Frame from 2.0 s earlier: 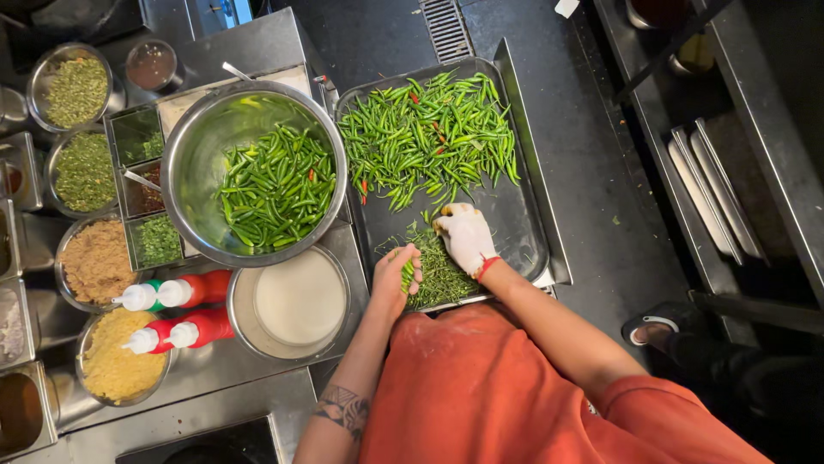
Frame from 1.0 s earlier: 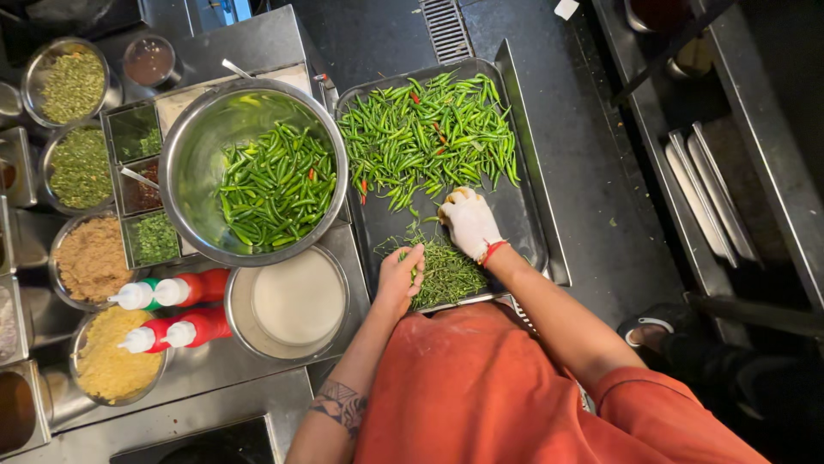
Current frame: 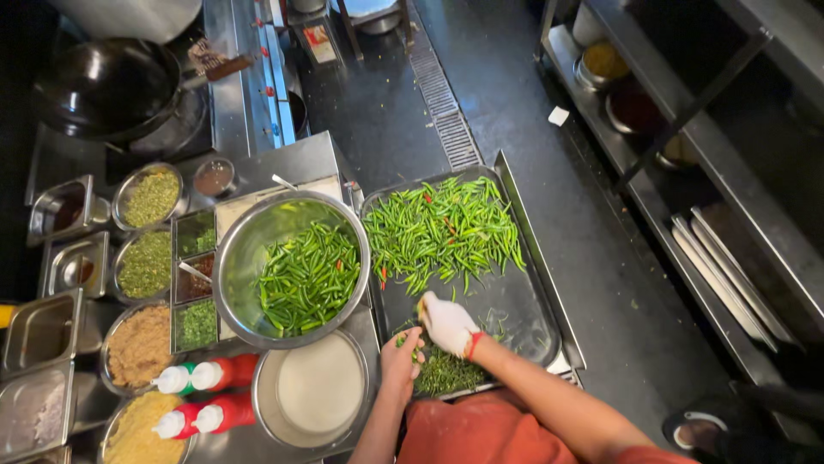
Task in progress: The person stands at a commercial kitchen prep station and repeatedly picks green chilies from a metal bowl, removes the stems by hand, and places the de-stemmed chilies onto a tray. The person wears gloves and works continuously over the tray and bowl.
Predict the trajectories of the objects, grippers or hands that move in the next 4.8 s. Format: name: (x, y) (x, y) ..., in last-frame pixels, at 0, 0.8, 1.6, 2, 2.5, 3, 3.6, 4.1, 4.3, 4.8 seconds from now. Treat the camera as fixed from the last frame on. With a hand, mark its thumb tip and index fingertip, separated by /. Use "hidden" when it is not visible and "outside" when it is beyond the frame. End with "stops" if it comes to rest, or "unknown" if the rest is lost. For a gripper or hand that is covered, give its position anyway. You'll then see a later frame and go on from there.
handful of green chilies: (409, 345) (383, 334) (380, 339) (303, 289) hidden hidden hidden hidden hidden hidden
left hand: (416, 332)/(420, 334) (394, 319)/(398, 325) (389, 325)/(385, 325) (328, 281)/(316, 267) (437, 319)/(430, 302) (441, 339)/(443, 344) (416, 348)/(415, 341) (428, 323)/(428, 322) (434, 326)/(437, 325) (440, 336)/(437, 335)
right hand: (422, 315)/(428, 310) (408, 323)/(404, 326) (400, 306)/(392, 278) (437, 313)/(425, 301) (445, 315)/(440, 310) (445, 331)/(444, 334) (479, 314)/(477, 306) (444, 328)/(449, 328) (441, 330)/(442, 338) (446, 320)/(443, 327)

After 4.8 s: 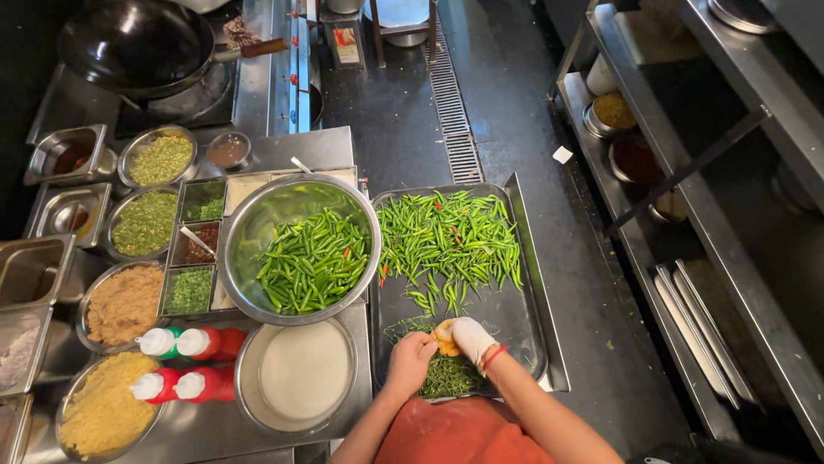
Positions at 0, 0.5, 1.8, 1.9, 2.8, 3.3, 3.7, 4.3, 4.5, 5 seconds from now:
handful of green chilies: hidden hidden (425, 352) (421, 352) (422, 357) (410, 364) (416, 373) (423, 368) (423, 369) (431, 380)
left hand: (434, 345)/(430, 344) (428, 348)/(427, 351) (440, 350)/(441, 348) (437, 349)/(436, 349) (437, 355)/(435, 352) (415, 348)/(418, 351) (426, 353)/(425, 360) (439, 367)/(434, 364) (437, 366)/(438, 363) (442, 379)/(437, 378)
right hand: (438, 332)/(434, 338) (428, 320)/(430, 316) (448, 342)/(443, 346) (444, 347)/(440, 351) (444, 343)/(441, 344) (441, 335)/(443, 326) (447, 343)/(450, 333) (459, 353)/(455, 351) (451, 361)/(448, 364) (445, 372)/(448, 368)

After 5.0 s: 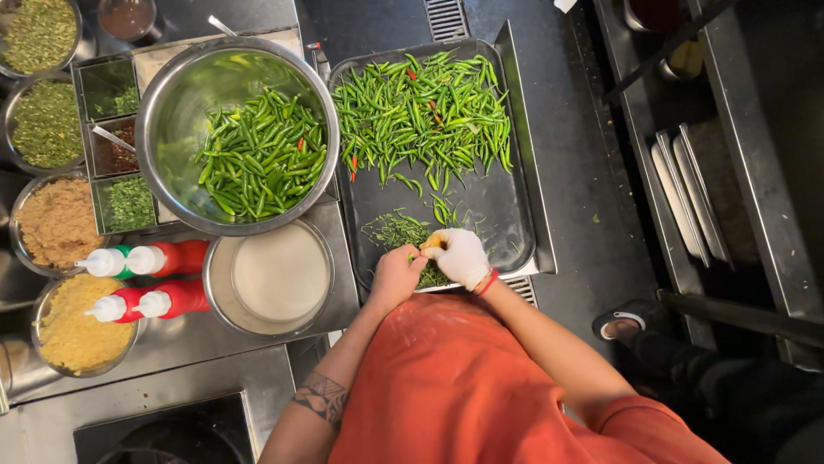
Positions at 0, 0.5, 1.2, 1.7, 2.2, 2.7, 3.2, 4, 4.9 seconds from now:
handful of green chilies: (411, 259) (393, 259) (403, 251) (411, 263) (406, 257) (413, 242) (415, 252) (407, 270) (400, 265)
left hand: (422, 258)/(417, 256) (395, 242)/(405, 248) (417, 245)/(416, 242) (419, 253)/(420, 259) (404, 246)/(417, 243) (427, 238)/(429, 244) (430, 248)/(432, 256) (419, 265)/(430, 265) (416, 255)/(412, 257)
right hand: (426, 251)/(428, 248) (413, 218)/(417, 212) (427, 239)/(423, 235) (426, 244)/(428, 241) (445, 221)/(451, 212) (452, 232)/(457, 222) (436, 254)/(437, 245) (465, 230)/(463, 226) (429, 263)/(428, 261)

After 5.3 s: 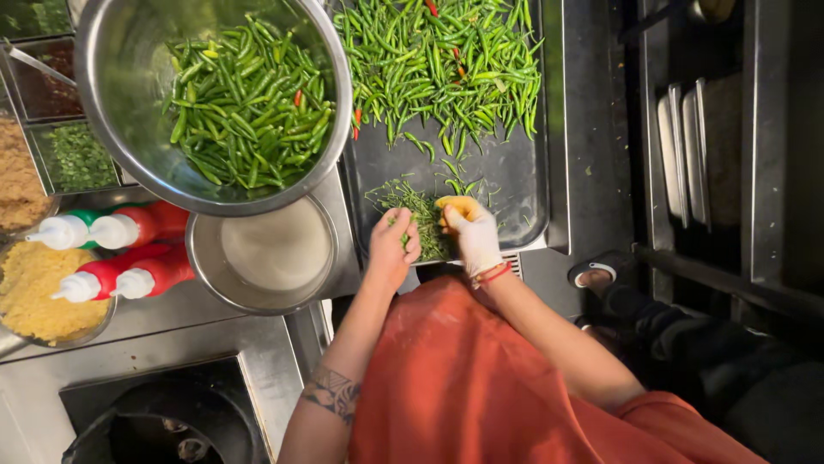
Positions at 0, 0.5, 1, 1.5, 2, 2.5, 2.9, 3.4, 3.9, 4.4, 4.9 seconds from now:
handful of green chilies: (404, 236) (400, 209) (428, 190) (388, 193) (400, 194) (423, 186) (423, 193) (423, 175) (402, 192) (395, 177) (400, 180)
left hand: (407, 211)/(410, 219) (421, 201)/(419, 206) (446, 183)/(440, 188) (390, 168)/(393, 171) (405, 170)/(410, 179) (432, 186)/(419, 183) (422, 171)/(424, 174) (436, 171)/(440, 176) (398, 161)/(406, 173) (413, 171)/(416, 172) (414, 178)/(416, 184)
right hand: (446, 211)/(442, 205) (444, 177)/(451, 174) (448, 202)/(444, 205) (439, 152)/(430, 141) (422, 187)/(418, 185) (435, 190)/(440, 193) (455, 166)/(465, 158) (441, 182)/(445, 179) (431, 171)/(427, 166) (418, 159)/(415, 152) (417, 152)/(411, 158)

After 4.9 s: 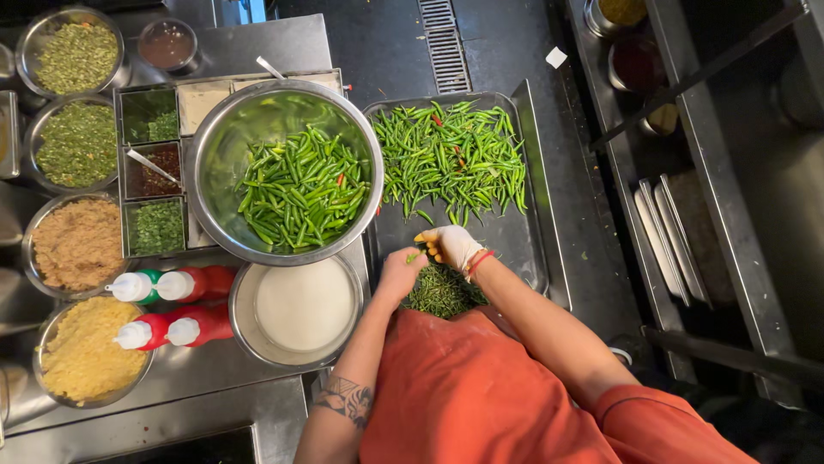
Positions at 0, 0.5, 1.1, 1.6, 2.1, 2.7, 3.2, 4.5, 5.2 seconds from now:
handful of green chilies: (412, 256) (399, 246) (398, 243) (392, 243) (392, 245) (398, 244) (404, 244) hidden hidden
left hand: (425, 254)/(426, 260) (411, 245)/(414, 248) (409, 241)/(410, 247) (404, 240)/(404, 247) (395, 239)/(393, 246) (410, 239)/(408, 248) (415, 238)/(411, 246) (450, 269)/(453, 274) (434, 253)/(428, 251)
right hand: (425, 235)/(419, 240) (425, 232)/(430, 229) (404, 203)/(416, 203) (418, 255)/(416, 251) (407, 212)/(413, 202) (418, 252)/(415, 248) (451, 243)/(452, 236) (457, 260)/(453, 256) (446, 230)/(449, 230)

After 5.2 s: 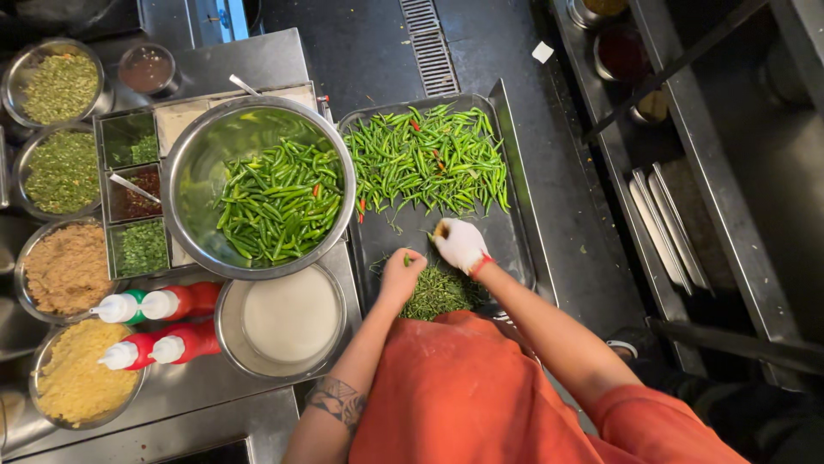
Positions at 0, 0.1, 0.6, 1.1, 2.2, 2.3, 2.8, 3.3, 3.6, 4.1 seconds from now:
handful of green chilies: (408, 260) (417, 262) (418, 275) (424, 265) (420, 268) (425, 267) (428, 273) (422, 270) (399, 269) (394, 268)
left hand: (424, 259)/(419, 257) (430, 263)/(423, 257) (424, 260)/(431, 267) (435, 264)/(428, 261) (419, 250)/(424, 256) (425, 252)/(430, 257) (436, 253)/(434, 258) (417, 249)/(420, 259) (399, 253)/(400, 256) (408, 262)/(410, 256)
right hand: (435, 236)/(438, 235) (438, 245)/(436, 246) (437, 232)/(442, 225) (434, 259)/(432, 255) (451, 231)/(456, 225) (457, 212)/(463, 205) (458, 217)/(461, 210) (448, 263)/(444, 261) (435, 256)/(430, 244) (418, 257)/(416, 250)

